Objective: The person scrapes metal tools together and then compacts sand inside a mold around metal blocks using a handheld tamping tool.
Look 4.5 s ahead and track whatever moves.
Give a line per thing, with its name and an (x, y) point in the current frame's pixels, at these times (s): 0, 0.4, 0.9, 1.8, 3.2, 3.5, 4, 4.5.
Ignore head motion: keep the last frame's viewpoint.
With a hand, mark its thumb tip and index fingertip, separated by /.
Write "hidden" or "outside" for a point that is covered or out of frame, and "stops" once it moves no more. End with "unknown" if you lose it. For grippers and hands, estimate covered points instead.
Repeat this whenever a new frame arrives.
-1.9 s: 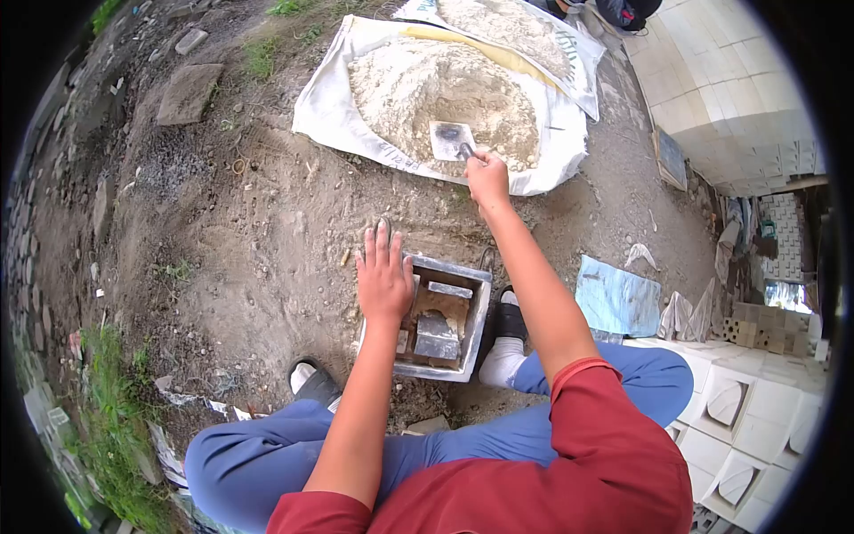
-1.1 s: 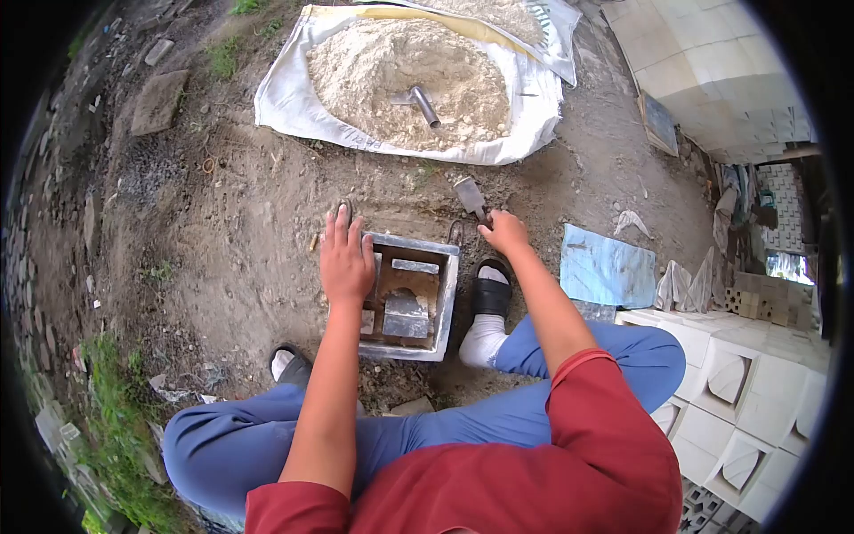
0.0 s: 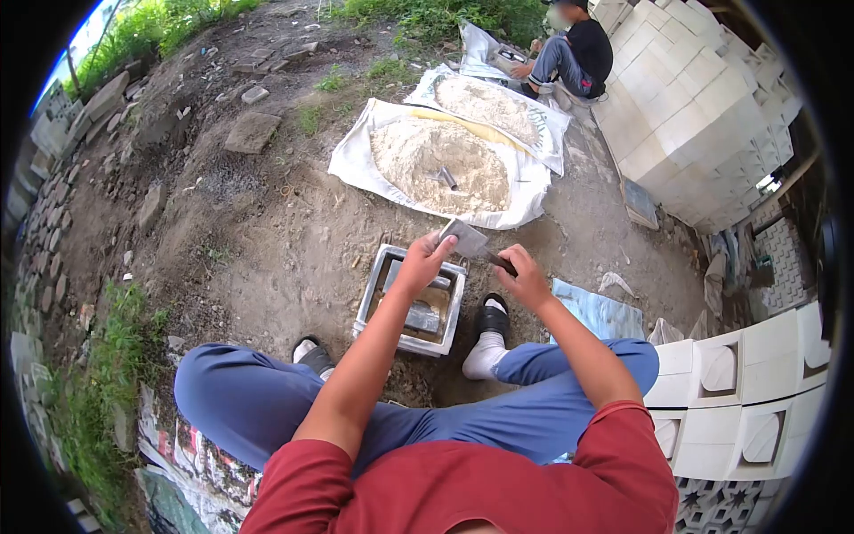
metal trowel with tube handle: (443, 175) (443, 175) (443, 175) (443, 175) (443, 170) (471, 165) (482, 168) (512, 169)
block-headed metal tamping tool: (479, 248) (513, 252) (507, 283) (466, 265) (380, 165) (396, 148) (423, 146) (413, 144)
left hand: (455, 240)/(458, 239) (491, 233)/(497, 242) (478, 279)/(493, 267) (439, 255)/(430, 241) (384, 160)/(386, 165) (397, 150)/(395, 154) (429, 139)/(426, 149) (431, 151)/(417, 137)
right hand: (498, 269)/(501, 257) (525, 269)/(529, 254) (522, 289)/(525, 274) (478, 284)/(483, 275) (447, 172)/(449, 176) (481, 159)/(483, 166) (492, 170)/(492, 178) (538, 157)/(553, 171)

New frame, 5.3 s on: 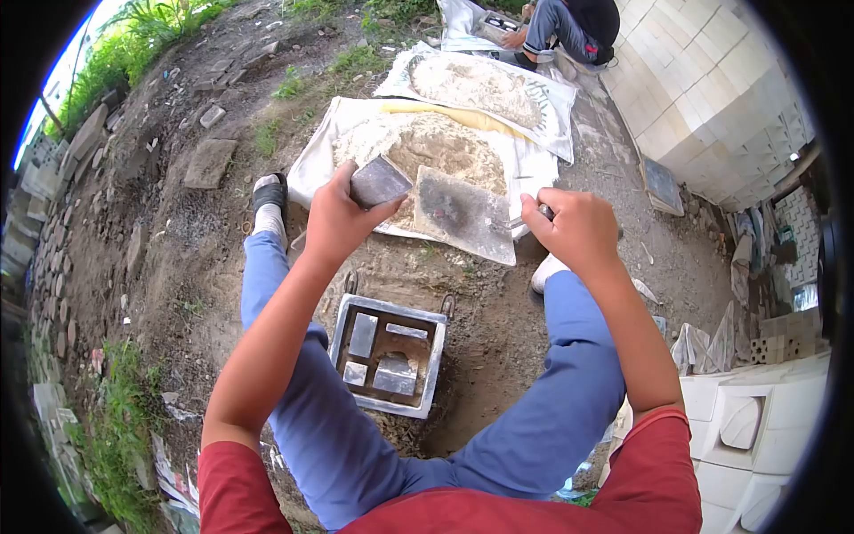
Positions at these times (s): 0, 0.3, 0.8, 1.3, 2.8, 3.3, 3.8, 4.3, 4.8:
metal trowel with tube handle: (487, 218) (490, 218) (479, 218) (464, 212) (467, 212) (457, 220) (431, 192) (468, 225) (446, 217)
block-headed metal tamping tool: (375, 187) (378, 186) (375, 188) (384, 209) (379, 204) (366, 190) (394, 211) (348, 192) (353, 204)
left hand: (399, 200)/(369, 183) (391, 200)/(371, 182) (390, 203)/(365, 181) (398, 227)/(374, 209) (393, 219)/(372, 191) (383, 204)/(358, 187) (413, 225)/(390, 206) (361, 205)/(343, 188) unknown
right hand: (525, 199)/(548, 218) (525, 199)/(546, 219) (519, 201)/(535, 217) (501, 198)/(519, 215) (510, 198)/(527, 218) (501, 205)/(516, 221) (485, 179)/(503, 201) (495, 226)/(490, 223) (480, 242)/(461, 224)

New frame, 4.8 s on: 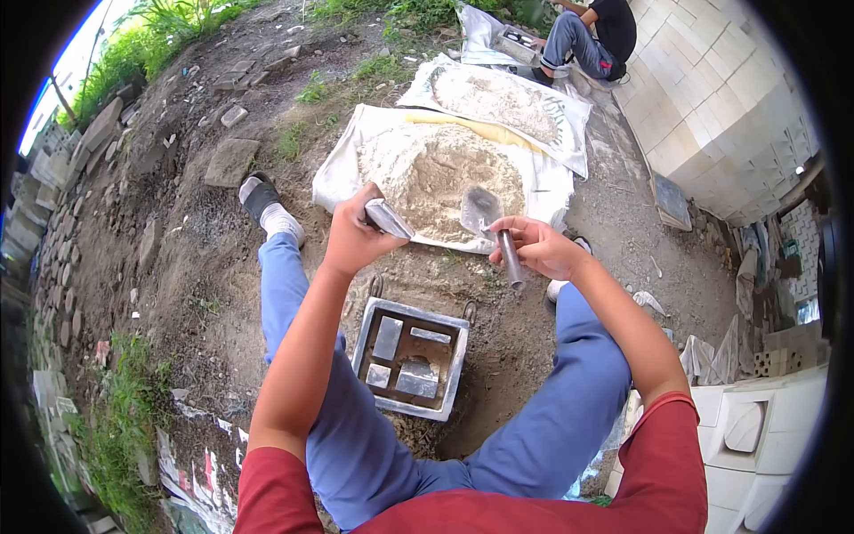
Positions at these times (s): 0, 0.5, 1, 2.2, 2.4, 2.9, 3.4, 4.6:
metal trowel with tube handle: (491, 224) (527, 231) (534, 159) (476, 204) (507, 159) (493, 200) (480, 236) (503, 161)
block-headed metal tamping tool: (393, 209) (398, 222) (413, 247) (411, 260) (415, 256) (413, 260) (412, 252) (420, 252)
right hand: (510, 249)/(493, 232) (516, 221)/(523, 222) (624, 100)/(615, 152) (521, 146)/(532, 182) (591, 98)/(597, 145) (544, 132)/(556, 177) (507, 170)/(522, 204) (558, 84)/(573, 133)

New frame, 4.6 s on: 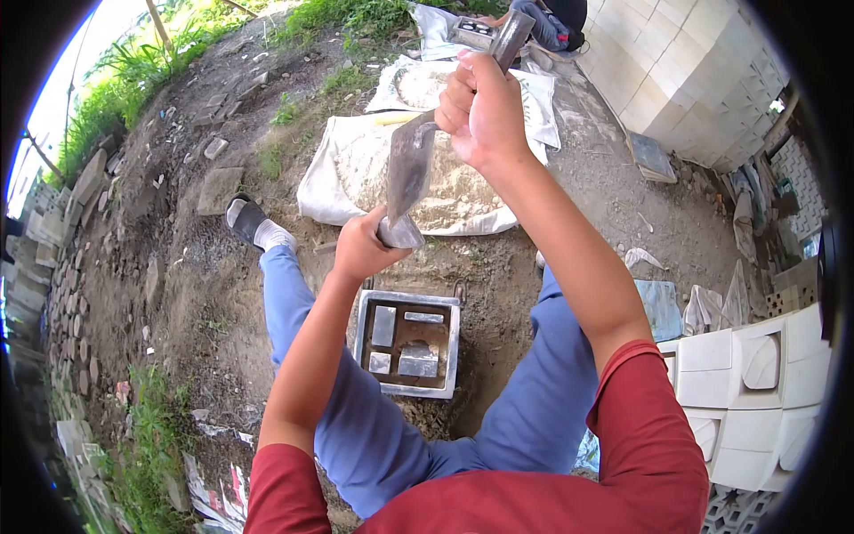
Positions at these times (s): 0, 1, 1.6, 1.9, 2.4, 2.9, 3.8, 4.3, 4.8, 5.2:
metal trowel with tube handle: (427, 131) (432, 149) (429, 156) (439, 193) (433, 157) (418, 207) (425, 212) (434, 166) (432, 167) (424, 213)
block-headed metal tamping tool: (391, 234) (376, 231) (395, 250) (394, 250) (380, 244) (376, 244) (361, 225) (395, 257) (397, 254) (381, 241)
left hand: (407, 248)/(398, 217) (390, 245)/(376, 226) (407, 265)/(402, 232) (408, 264)/(398, 237) (392, 259)/(379, 235) (393, 262)/(381, 229) (384, 242)/(369, 226) (406, 271)/(397, 244) (407, 269)/(403, 237) (398, 259)/(385, 237)
right hand: (459, 55)/(483, 93) (476, 73)/(494, 110) (465, 80)/(482, 114) (454, 115)/(475, 146) (479, 84)/(493, 119) (430, 127)/(450, 158) (441, 140)/(461, 171) (478, 92)/(491, 131) (468, 93)/(484, 131) (432, 138)/(449, 170)

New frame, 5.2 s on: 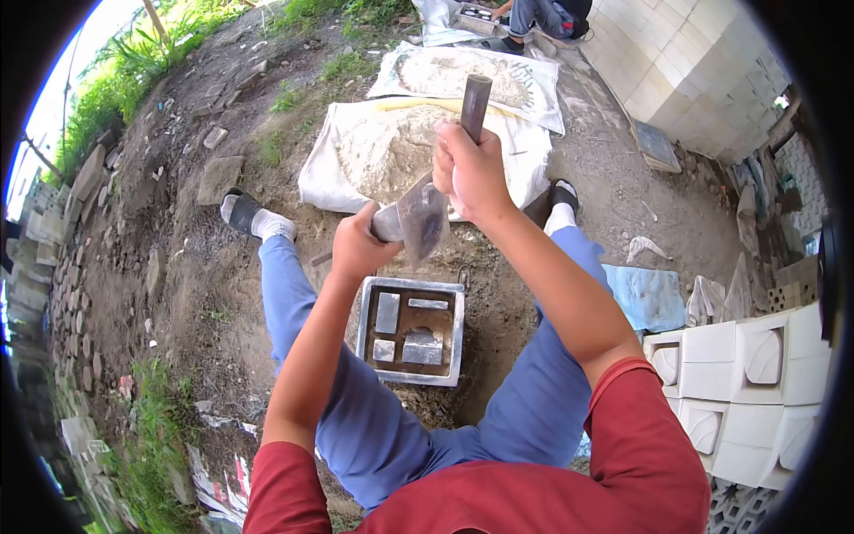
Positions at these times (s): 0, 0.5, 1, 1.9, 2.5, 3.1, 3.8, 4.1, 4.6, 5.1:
metal trowel with tube handle: (430, 198) (433, 149) (444, 159) (462, 187) (468, 176) (458, 181) stops
block-headed metal tamping tool: (384, 227) (393, 236) (382, 232) (330, 219) (329, 224) (337, 218) (404, 270) (416, 296) (410, 296) (405, 274)
left hand: (402, 245)/(389, 223) (405, 250)/(387, 230) (396, 245)/(380, 228) (358, 216)/(347, 213) (308, 209)/(323, 212) (313, 205)/(334, 205) (357, 263)/(364, 262) (391, 291)/(401, 290) (355, 296)/(345, 289) (379, 303)/(361, 308)
right hand: (438, 121)/(455, 153) (479, 75)/(491, 113) (486, 87)/(504, 126) (445, 147)/(467, 162) (492, 161)/(488, 171) (414, 191)/(409, 201) (446, 252)/(450, 263) (421, 260)/(419, 293) (422, 258)/(433, 287) (393, 266)/(392, 273)

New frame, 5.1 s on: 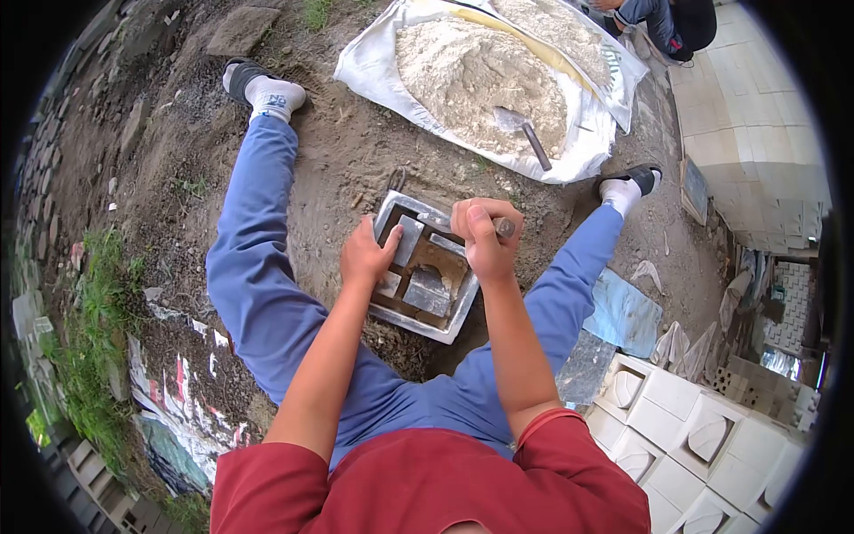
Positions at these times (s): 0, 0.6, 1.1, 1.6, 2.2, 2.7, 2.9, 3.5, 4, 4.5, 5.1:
block-headed metal tamping tool: (480, 226) (424, 192) (427, 196) (433, 205) (427, 197) (434, 198) (423, 206) (432, 213) (427, 202) (430, 206) (434, 209)
right hand: (469, 210)/(464, 217) (421, 174)/(412, 183) (416, 178)/(419, 201) (418, 187)/(422, 207) (419, 180)/(432, 205) (427, 177)/(432, 204) (419, 182)/(424, 207) (422, 192)/(425, 214) (419, 182)/(425, 205) (420, 185)/(427, 211) (426, 185)/(431, 210)

